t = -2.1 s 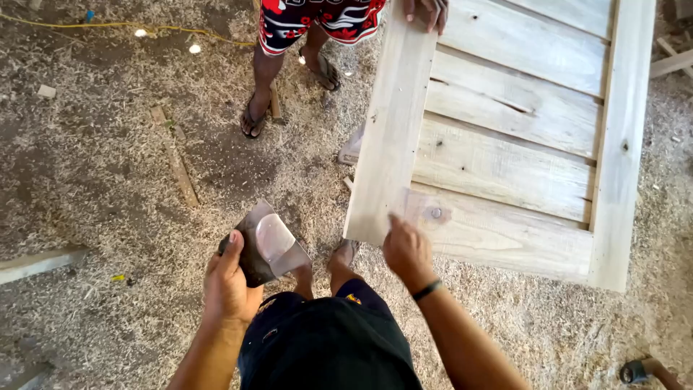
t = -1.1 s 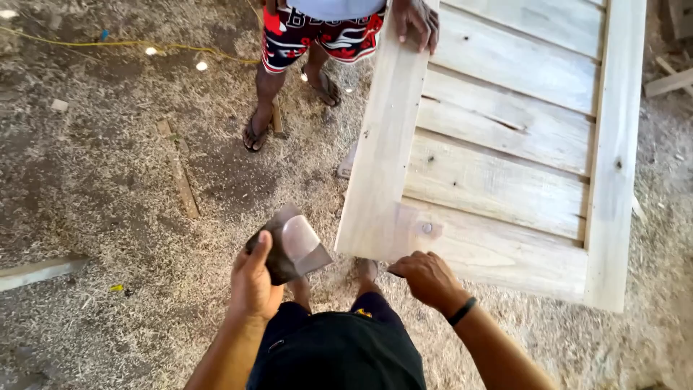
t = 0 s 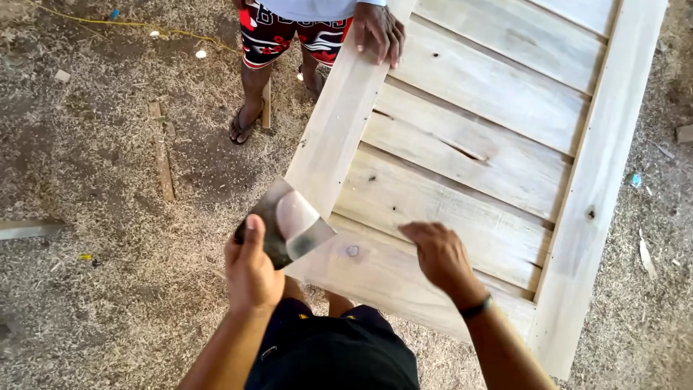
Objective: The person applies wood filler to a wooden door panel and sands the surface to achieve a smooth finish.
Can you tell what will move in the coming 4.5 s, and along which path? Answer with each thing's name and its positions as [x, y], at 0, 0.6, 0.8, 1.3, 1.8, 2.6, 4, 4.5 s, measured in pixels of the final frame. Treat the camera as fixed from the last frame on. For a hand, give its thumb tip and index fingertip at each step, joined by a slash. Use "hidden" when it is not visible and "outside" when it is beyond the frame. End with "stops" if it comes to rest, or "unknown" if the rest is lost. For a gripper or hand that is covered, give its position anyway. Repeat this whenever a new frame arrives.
wide metal scraper with pink filler: [286, 224] [269, 246] [274, 245] [254, 258] [250, 261] [289, 256] [289, 219] [262, 252]
metal putty scraper with black grip: [407, 230] [412, 205] [385, 206] [366, 185] [480, 153] hidden [456, 151] [440, 135]
left hand: [252, 217]/[278, 210] [232, 240]/[255, 229] [238, 239]/[261, 229] [216, 253]/[238, 244] [214, 255]/[235, 245] [258, 245]/[279, 236] [258, 216]/[287, 215] [232, 254]/[251, 272]
right hand: [420, 236]/[400, 229] [417, 218]/[401, 206] [396, 220]/[386, 206] [377, 194]/[366, 179] [481, 163]/[470, 149] [477, 151]/[480, 152] [463, 163]/[450, 147] [456, 129]/[436, 134]

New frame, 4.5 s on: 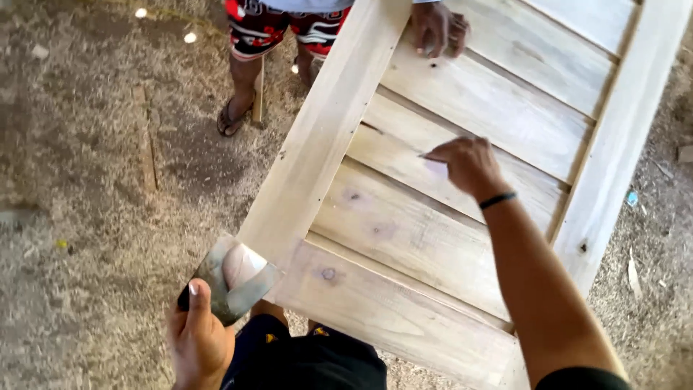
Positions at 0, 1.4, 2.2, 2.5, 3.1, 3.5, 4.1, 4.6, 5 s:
wide metal scraper with pink filler: [227, 281] [264, 274] [248, 277] [245, 284] [263, 276] [277, 279] [303, 295] [321, 315] [264, 339]
metal putty scraper with black grip: [432, 157] [537, 311] [535, 300] [538, 290] [466, 260] [528, 363] [517, 359] [508, 361] [545, 356]
left hand: [193, 283]/[214, 303] [228, 270]/[250, 259] [208, 274]/[234, 256] [203, 281]/[227, 263] [227, 273]/[252, 244] [243, 271]/[262, 252] [279, 288]/[286, 258] [301, 309]/[301, 270] [229, 342]/[247, 311]
right hand: [449, 153]/[427, 155] [543, 307]/[544, 301] [542, 297]/[540, 289] [538, 296]/[538, 288] [476, 259]/[474, 265] [538, 372]/[530, 356] [522, 368]/[510, 346] [512, 372]/[499, 353] [555, 370]/[547, 350]

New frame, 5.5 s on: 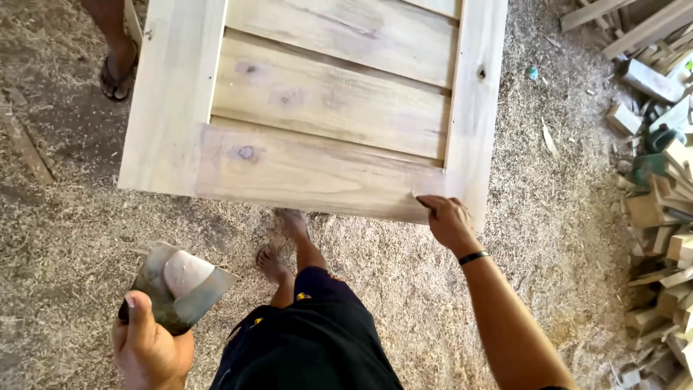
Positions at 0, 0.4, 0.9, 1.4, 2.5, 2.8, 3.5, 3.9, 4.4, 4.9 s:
wide metal scraper with pink filler: [177, 288] [174, 303] [217, 296] [198, 307] [330, 269] [572, 282] [553, 202] [528, 157] [522, 118] [507, 184]
metal putty scraper with black grip: [423, 202] [439, 223] [457, 197] [442, 235] [429, 247] [479, 237] [642, 199] [590, 127] [573, 82] [490, 69]
left hand: [125, 297]/[156, 270] [124, 314]/[162, 270] [170, 309]/[190, 271] [150, 324]/[175, 279] [303, 297]/[316, 264] [570, 328]/[585, 295] [540, 179]/[540, 186] [508, 140]/[515, 137] [519, 118]/[512, 112] [510, 198]/[488, 195]
right hand: [435, 208]/[423, 199] [449, 220]/[434, 212] [466, 200]/[457, 189] [450, 240]/[433, 228] [443, 237]/[427, 220] [515, 264]/[491, 250] [632, 236]/[667, 209] [596, 146]/[594, 141] [591, 107]/[576, 109] [503, 74]/[488, 83]

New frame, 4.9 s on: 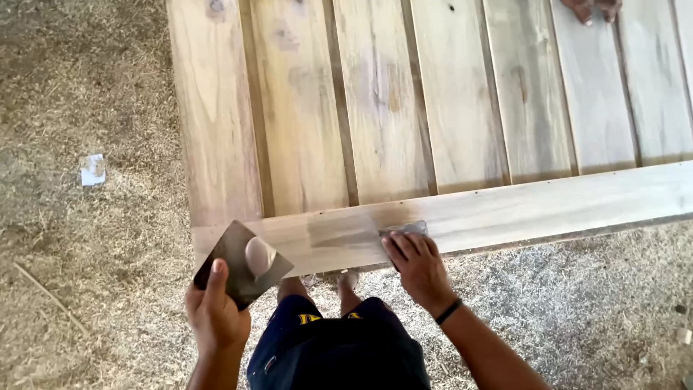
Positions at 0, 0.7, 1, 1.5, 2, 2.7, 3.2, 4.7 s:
wide metal scraper with pink filler: [244, 265] [249, 283] [241, 287] [243, 291] [246, 295] [296, 300] [375, 220] [273, 240]
metal putty scraper with black grip: [402, 236] [382, 246] [397, 242] [395, 242] [393, 250] [401, 257] [437, 220] outside
left hand: [218, 263]/[227, 246] [222, 281]/[233, 264] [213, 286]/[226, 271] [214, 290]/[228, 276] [218, 296]/[229, 281] [303, 330]/[284, 306] [369, 249]/[373, 217] [243, 242]/[251, 236]
right hand: [404, 257]/[385, 238] [391, 255]/[383, 237] [399, 264]/[381, 242] [408, 261]/[393, 244] [394, 270]/[379, 249] [406, 256]/[388, 234] [453, 210]/[438, 189] outside

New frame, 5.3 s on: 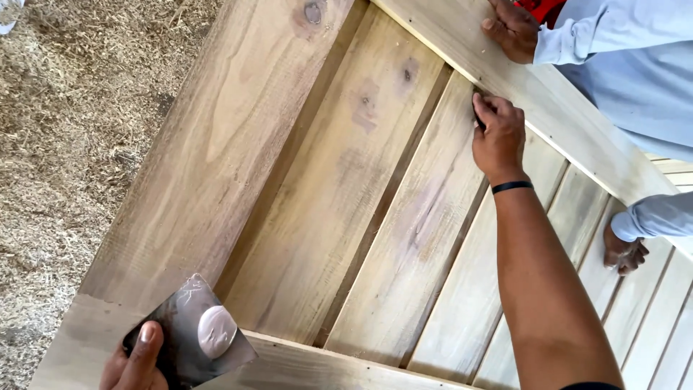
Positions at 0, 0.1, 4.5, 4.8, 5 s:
wide metal scraper with pink filler: [192, 334] [192, 333] hidden outside outside
metal putty scraper with black grip: [479, 110] [478, 111] [512, 205] [500, 185] [478, 233]
right hand: [479, 127]/[473, 95] [476, 131]/[471, 99] [528, 220]/[515, 198] [505, 200]/[497, 187] [486, 242]/[478, 221]

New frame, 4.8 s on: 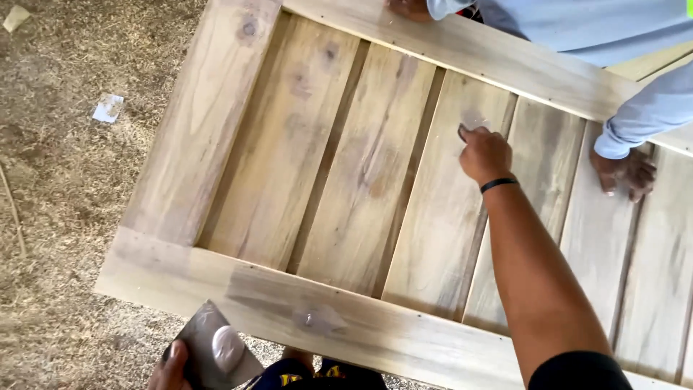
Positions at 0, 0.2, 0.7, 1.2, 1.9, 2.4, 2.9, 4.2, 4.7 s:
wide metal scraper with pink filler: [214, 349] [222, 340] outside [480, 383] outside outside outside outside outside
metal putty scraper with black grip: [462, 133] [440, 174] outside outside outside outside outside outside outside
left hand: [171, 366]/[192, 356] [182, 330]/[211, 316] outside [478, 375]/[470, 372] [598, 388]/[600, 382] outside outside outside outside
right hand: [470, 145]/[462, 137] [448, 181]/[439, 164] outside/[423, 373] outside outside outside outside outside outside

